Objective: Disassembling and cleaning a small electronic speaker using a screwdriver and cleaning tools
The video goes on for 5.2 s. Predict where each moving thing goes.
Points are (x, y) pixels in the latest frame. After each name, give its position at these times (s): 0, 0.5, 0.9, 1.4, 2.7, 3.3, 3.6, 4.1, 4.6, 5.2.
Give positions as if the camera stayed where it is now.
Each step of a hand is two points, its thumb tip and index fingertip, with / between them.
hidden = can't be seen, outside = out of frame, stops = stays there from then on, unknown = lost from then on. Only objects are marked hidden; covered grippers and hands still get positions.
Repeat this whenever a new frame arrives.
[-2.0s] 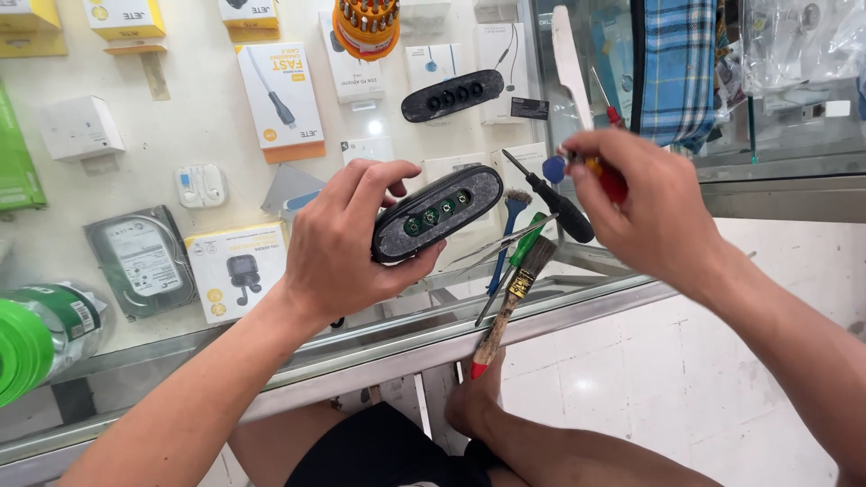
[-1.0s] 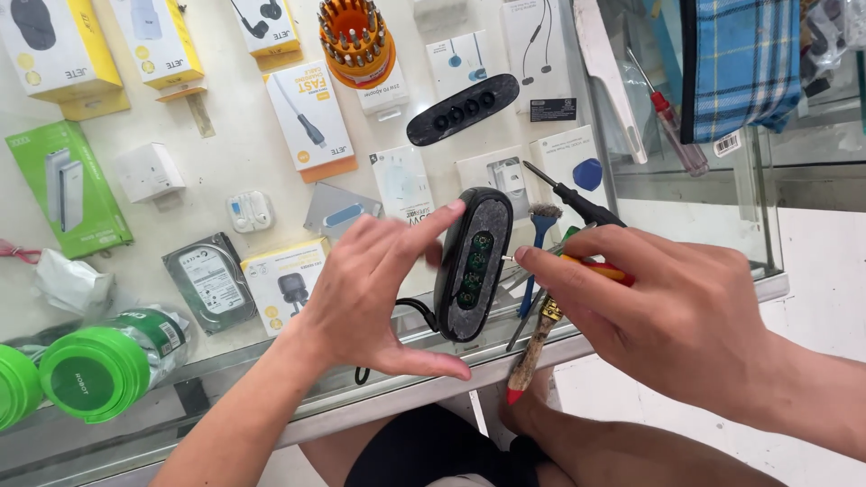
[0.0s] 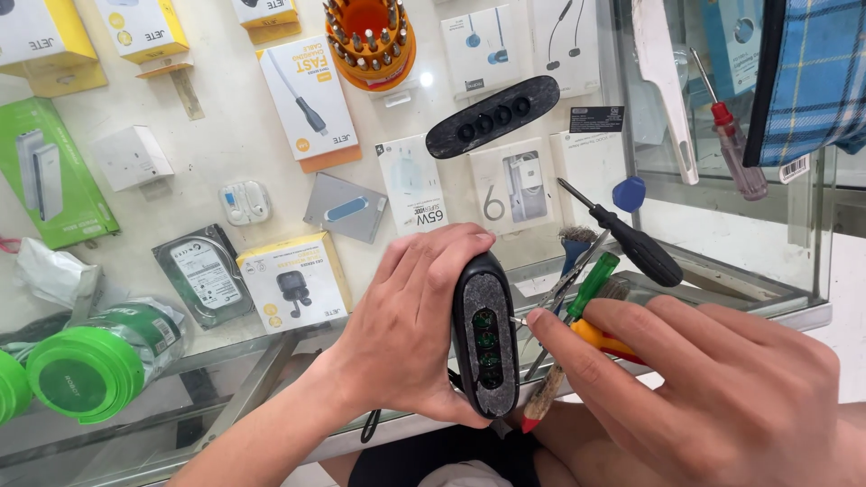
black portable speaker: (484, 335) (479, 349) (483, 348) (481, 347) (481, 340) (479, 340) (480, 345) (479, 339) (462, 335) (470, 329)
red and yellow screwdriver: (598, 338) (579, 344) (589, 337) (574, 339) (563, 335) (558, 328) (586, 315) (575, 323) (559, 324) (530, 310)
left hand: (504, 436)/(481, 243) (516, 427)/(468, 260) (519, 423)/(468, 258) (526, 418)/(466, 258) (519, 422)/(468, 249) (520, 421)/(469, 253) (502, 422)/(474, 261) (519, 404)/(467, 249) (517, 435)/(439, 238) (487, 482)/(430, 210)
right hand: (571, 373)/(546, 333) (554, 385)/(527, 337) (534, 365)/(529, 336) (533, 333)/(530, 333) (568, 331)/(538, 326) (580, 337)/(548, 322) (547, 351)/(545, 311) (530, 357)/(526, 311) (506, 364)/(504, 277) (490, 325)/(489, 280)

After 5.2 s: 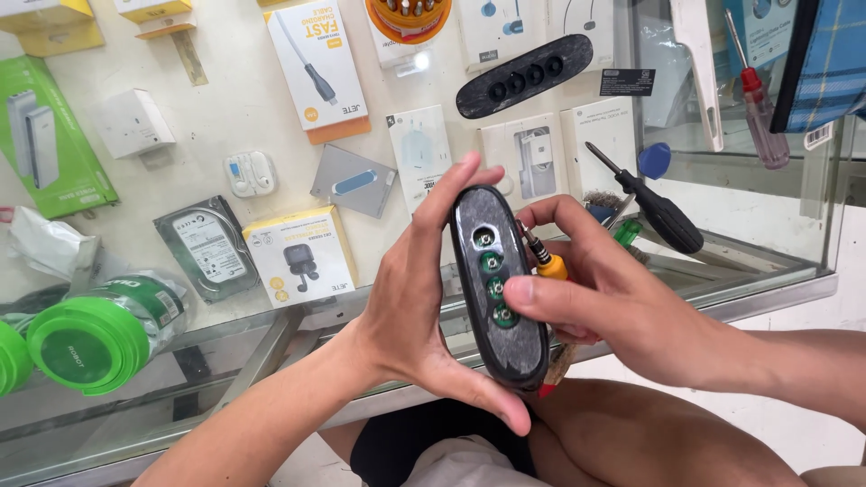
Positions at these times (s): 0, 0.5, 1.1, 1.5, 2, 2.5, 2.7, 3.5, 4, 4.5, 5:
black portable speaker: (498, 288) (492, 281) (483, 287) (493, 287) (499, 303) (510, 311) (509, 312) (509, 314) (493, 282) (517, 276) (511, 298)
red and yellow screwdriver: (555, 272) (558, 277) (554, 285) (562, 296) (556, 282) (564, 282) (562, 282) (559, 278) (577, 307) (604, 296) (589, 292)
left hand: (518, 434)/(465, 164) (508, 419)/(468, 164) (484, 418)/(468, 162) (509, 410)/(472, 170) (524, 381)/(477, 203) (527, 378)/(491, 219) (527, 377)/(493, 223) (528, 392)/(495, 229) (502, 400)/(457, 170) (530, 365)/(482, 182) (530, 381)/(485, 219)
right hand: (517, 286)/(510, 244) (514, 266)/(510, 253) (502, 253)/(512, 257) (515, 255)/(510, 255) (522, 319)/(512, 239) (529, 341)/(517, 241) (528, 341)/(519, 243) (527, 346)/(520, 244) (526, 409)/(549, 256) (545, 399)/(570, 212) (540, 385)/(542, 214)

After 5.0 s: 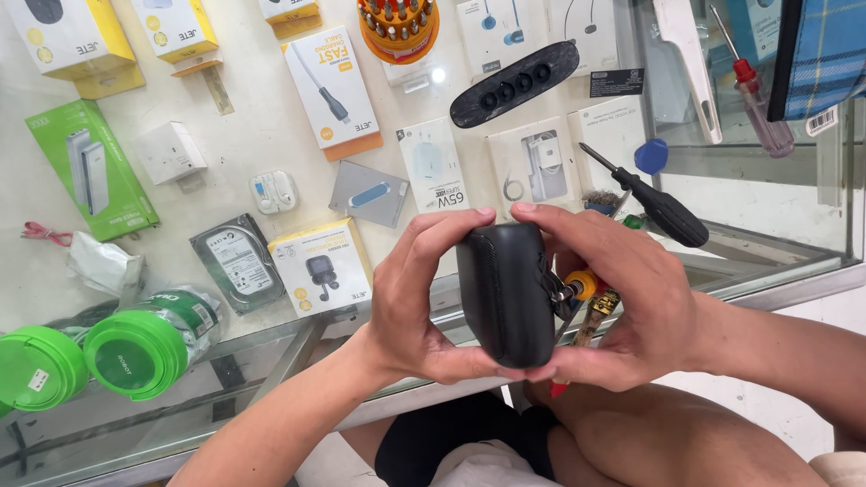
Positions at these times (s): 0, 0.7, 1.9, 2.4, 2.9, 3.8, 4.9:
black portable speaker: (506, 294) (506, 283) (498, 282) (530, 291) (536, 267) (477, 340) (525, 349)
red and yellow screwdriver: (580, 285) (562, 268) (551, 274) hidden hidden (562, 288) (612, 328)
left hand: (528, 372)/(479, 221) (509, 338)/(477, 239) (500, 310)/(459, 252) (478, 280)/(454, 267) (481, 372)/(468, 255) (481, 424)/(457, 273) (529, 383)/(517, 278)
right hand: (537, 376)/(533, 214) (527, 334)/(511, 215) (526, 292)/(495, 211) (575, 243)/(523, 249) (565, 187)/(519, 242) (520, 322)/(518, 273) (552, 406)/(554, 270)

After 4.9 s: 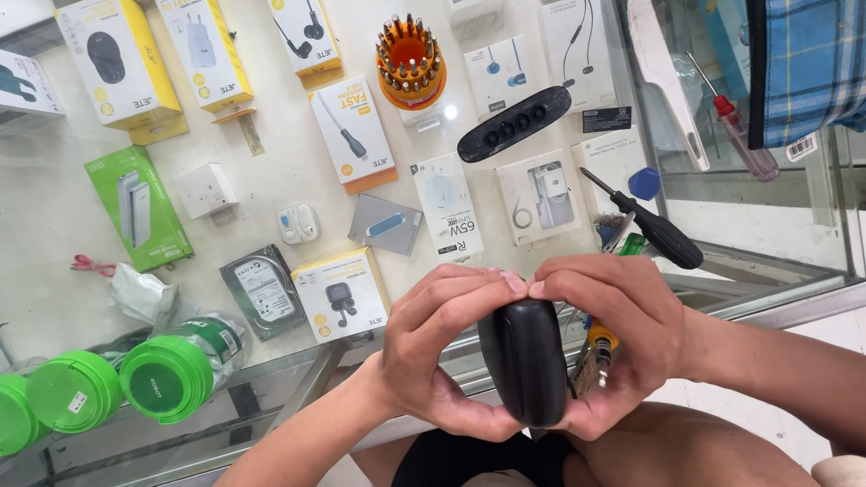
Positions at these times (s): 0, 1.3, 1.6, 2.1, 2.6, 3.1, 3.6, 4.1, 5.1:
black portable speaker: (524, 358) (518, 338) (517, 338) (518, 337) (519, 338) (520, 340) (519, 340) (519, 340) (527, 348)
red and yellow screwdriver: (602, 338) (625, 334) (619, 332) (625, 341) (629, 345) (630, 350) (629, 352) (617, 354) (590, 339)
left hand: (528, 390)/(513, 292) (522, 374)/(511, 298) (523, 376)/(511, 296) (519, 374)/(513, 296) (519, 371)/(515, 296) (518, 373)/(515, 299) (520, 376)/(515, 299) (520, 376)/(516, 299) (522, 402)/(540, 372)
right hand: (551, 413)/(547, 287) (613, 359)/(592, 341) (606, 350)/(585, 342) (626, 373)/(579, 352) (628, 384)/(581, 351) (575, 429)/(584, 356) (591, 410)/(583, 357) (600, 383)/(576, 357) (564, 393)/(539, 306)

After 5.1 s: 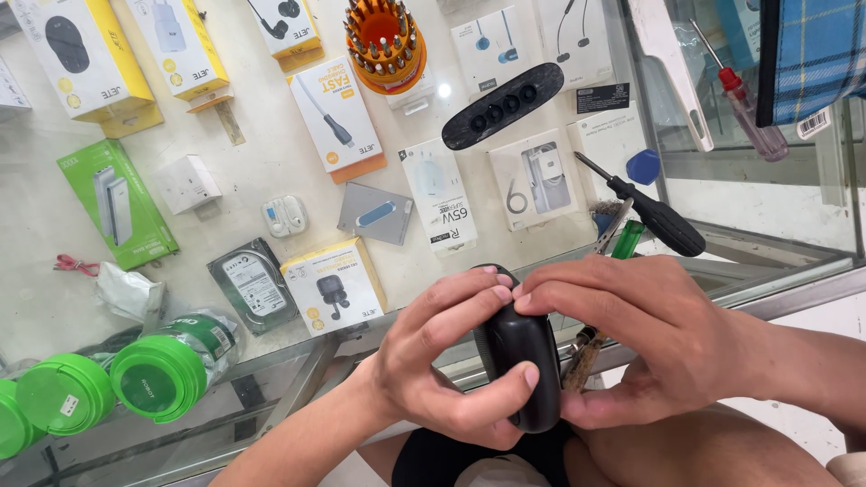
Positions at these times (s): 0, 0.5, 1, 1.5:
black portable speaker: (517, 349) (515, 354) (470, 275) (484, 279)
red and yellow screwdriver: (585, 338) (594, 334) (593, 303) (608, 311)
left hand: (512, 406)/(531, 375) (514, 416)/(513, 366) (463, 300)/(416, 220) (458, 316)/(451, 235)
right hand: (556, 397)/(530, 304) (552, 395)/(532, 289) (587, 296)/(548, 275) (585, 315)/(568, 295)

